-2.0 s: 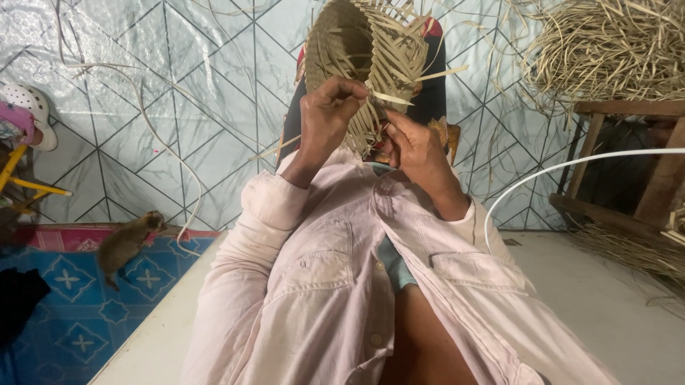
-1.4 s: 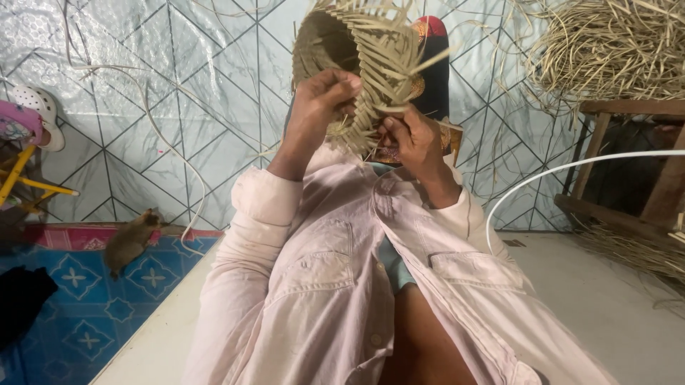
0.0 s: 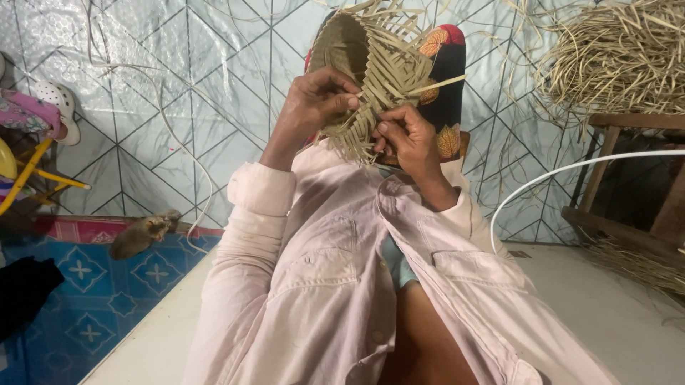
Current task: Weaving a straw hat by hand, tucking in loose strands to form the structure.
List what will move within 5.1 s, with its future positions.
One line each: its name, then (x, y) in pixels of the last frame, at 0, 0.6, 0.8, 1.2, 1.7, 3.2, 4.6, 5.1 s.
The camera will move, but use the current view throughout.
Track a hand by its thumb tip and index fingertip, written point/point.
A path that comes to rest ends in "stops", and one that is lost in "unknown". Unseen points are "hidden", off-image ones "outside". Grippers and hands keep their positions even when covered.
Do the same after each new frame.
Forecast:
partly woven straw hat: (369, 75) (368, 77) (368, 77) (369, 78) (366, 79) (388, 70) stops
left hand: (358, 104)/(354, 94) (356, 103)/(350, 102) (355, 102)/(350, 98) (357, 101)/(351, 100) (354, 103)/(349, 100) (375, 80)/(373, 71) (374, 89)/(351, 43) (368, 85)/(345, 41)
right hand: (381, 127)/(383, 122) (380, 126)/(381, 120) (381, 126)/(381, 120) (382, 127)/(382, 120) (380, 129)/(381, 121) (386, 112)/(388, 106) (392, 123)/(390, 118) (407, 152)/(400, 144)

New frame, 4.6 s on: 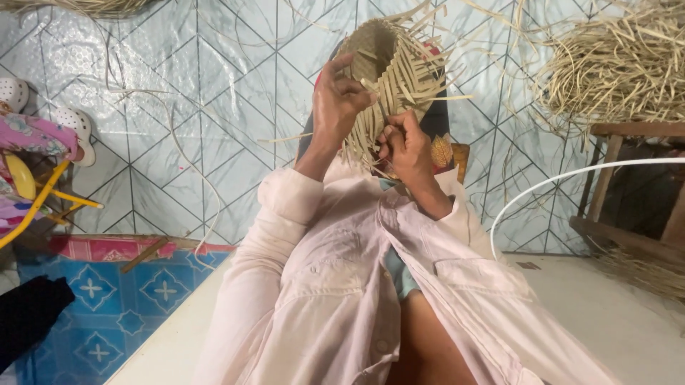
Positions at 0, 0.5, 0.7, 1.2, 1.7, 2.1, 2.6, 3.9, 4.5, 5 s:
partly woven straw hat: (387, 83) (387, 82) (383, 80) (384, 83) (385, 83) (401, 83) (374, 80) (363, 84) stops
left hand: (372, 98)/(348, 56) (366, 95)/(343, 55) (365, 93)/(343, 54) (377, 106)/(368, 92) (378, 100)/(374, 97) (407, 106)/(399, 102) (376, 111)/(388, 99) (344, 93)/(333, 83) (349, 95)/(334, 82) (352, 94)/(334, 82)
right hand: (390, 131)/(388, 126) (406, 158)/(399, 150) (403, 166)/(398, 167) (398, 126)/(402, 126) (375, 124)/(391, 121) (404, 123)/(407, 124) (394, 105)/(404, 97) (374, 138)/(362, 109) (380, 150)/(363, 122) (381, 149)/(367, 121)

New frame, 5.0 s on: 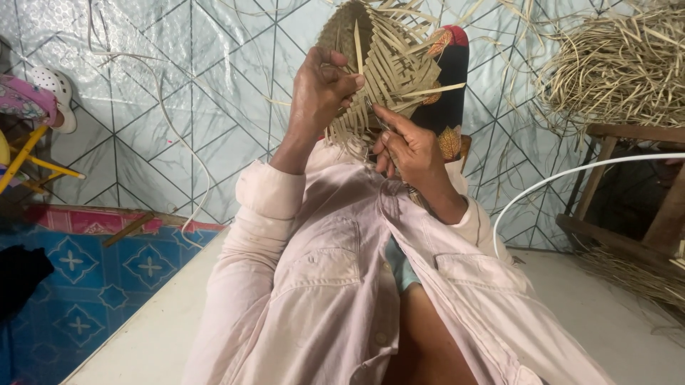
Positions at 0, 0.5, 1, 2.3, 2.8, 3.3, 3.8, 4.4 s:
partly woven straw hat: (379, 66) (373, 64) (372, 70) (378, 73) (375, 74) (382, 86) (381, 86) (375, 85)
left hand: (362, 78)/(344, 64) (360, 84)/(343, 59) (359, 88)/(352, 66) (356, 78)/(367, 77) (359, 100)/(350, 91) (370, 123)/(384, 112) (367, 121)/(360, 120) (367, 117)/(359, 110)
right hand: (387, 138)/(376, 107) (388, 134)/(373, 103) (388, 125)/(376, 102) (385, 128)/(384, 118) (385, 125)/(382, 116) (399, 153)/(397, 144) (393, 147)/(392, 138) (390, 141)/(390, 133)

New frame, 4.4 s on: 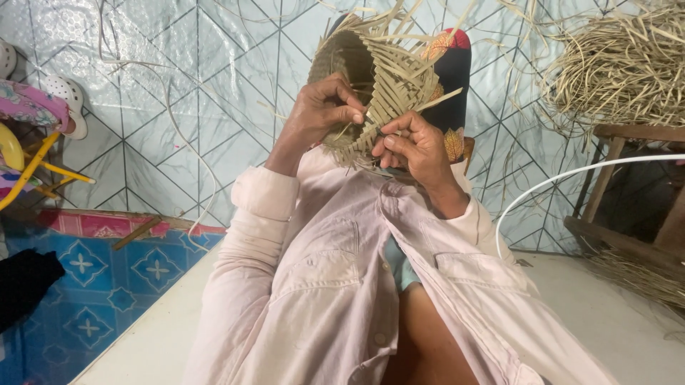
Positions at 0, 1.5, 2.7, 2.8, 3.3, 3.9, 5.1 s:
partly woven straw hat: (372, 86) (393, 69) (389, 78) (389, 78) (391, 80) (390, 79) (387, 76)
left hand: (365, 117)/(356, 111) (393, 87)/(385, 80) (379, 76)/(392, 67) (378, 74)/(392, 64) (386, 76)/(381, 65) (378, 90)/(384, 68) (381, 109)/(375, 100)
right hand: (389, 141)/(388, 133) (404, 110)/(404, 100) (396, 127)/(398, 117) (395, 128)/(397, 117) stops

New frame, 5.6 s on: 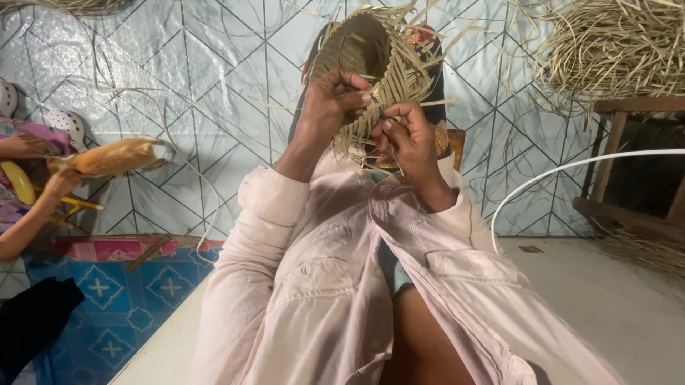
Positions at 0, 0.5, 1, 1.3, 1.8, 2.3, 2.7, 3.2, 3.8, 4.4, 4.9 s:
thin weaving tool with wrapped handle: hidden hidden hidden hidden hidden hidden hidden hidden hidden (408, 138) (406, 156)
left hand: (367, 97)/(363, 88) (374, 100)/(365, 70) (372, 100)/(364, 79) (378, 98)/(367, 94) (377, 93)/(365, 89) (369, 94)/(363, 86) (360, 90)/(356, 76) (370, 103)/(364, 93) (366, 112)/(368, 97) (358, 111)/(362, 79) (356, 91)/(354, 88)
right hand: (387, 125)/(387, 112) (390, 122)/(396, 101) (389, 125)/(389, 107) (387, 121)/(388, 111) (388, 124)/(388, 119) (392, 145)/(392, 138) (414, 152)/(413, 140) (366, 120)/(373, 132) (378, 121)/(385, 127) (375, 134)/(381, 140) (386, 124)/(370, 118)

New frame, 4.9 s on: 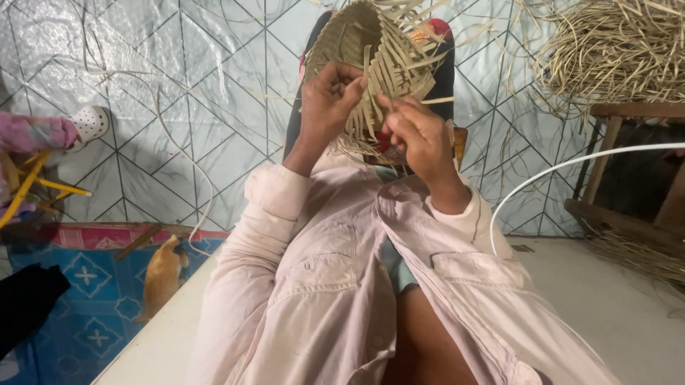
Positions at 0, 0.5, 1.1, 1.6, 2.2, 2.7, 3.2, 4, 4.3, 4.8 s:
partly woven straw hat: (370, 64) (370, 70) (366, 68) (371, 63) (368, 55) (379, 65) (370, 64) (378, 72) (373, 78) (378, 81)
thin weaving tool with wrapped handle: (411, 151) (408, 168) (402, 166) (407, 167) (403, 160) (405, 164) hidden hidden hidden hidden
left hand: (363, 83)/(361, 80) (355, 84)/(356, 87) (360, 80)/(359, 81) (367, 85)/(363, 85) (375, 87)/(359, 56) (373, 81)/(363, 57) (368, 85)/(361, 66) (366, 103)/(371, 73) (375, 110)/(376, 82) (392, 80)/(397, 65)
right hand: (393, 118)/(376, 111) (386, 134)/(388, 132) (383, 131)/(381, 130) (388, 130)/(382, 129) (391, 122)/(389, 120) (389, 125)/(390, 123) (389, 120)/(389, 117) (396, 125)/(403, 124) stops

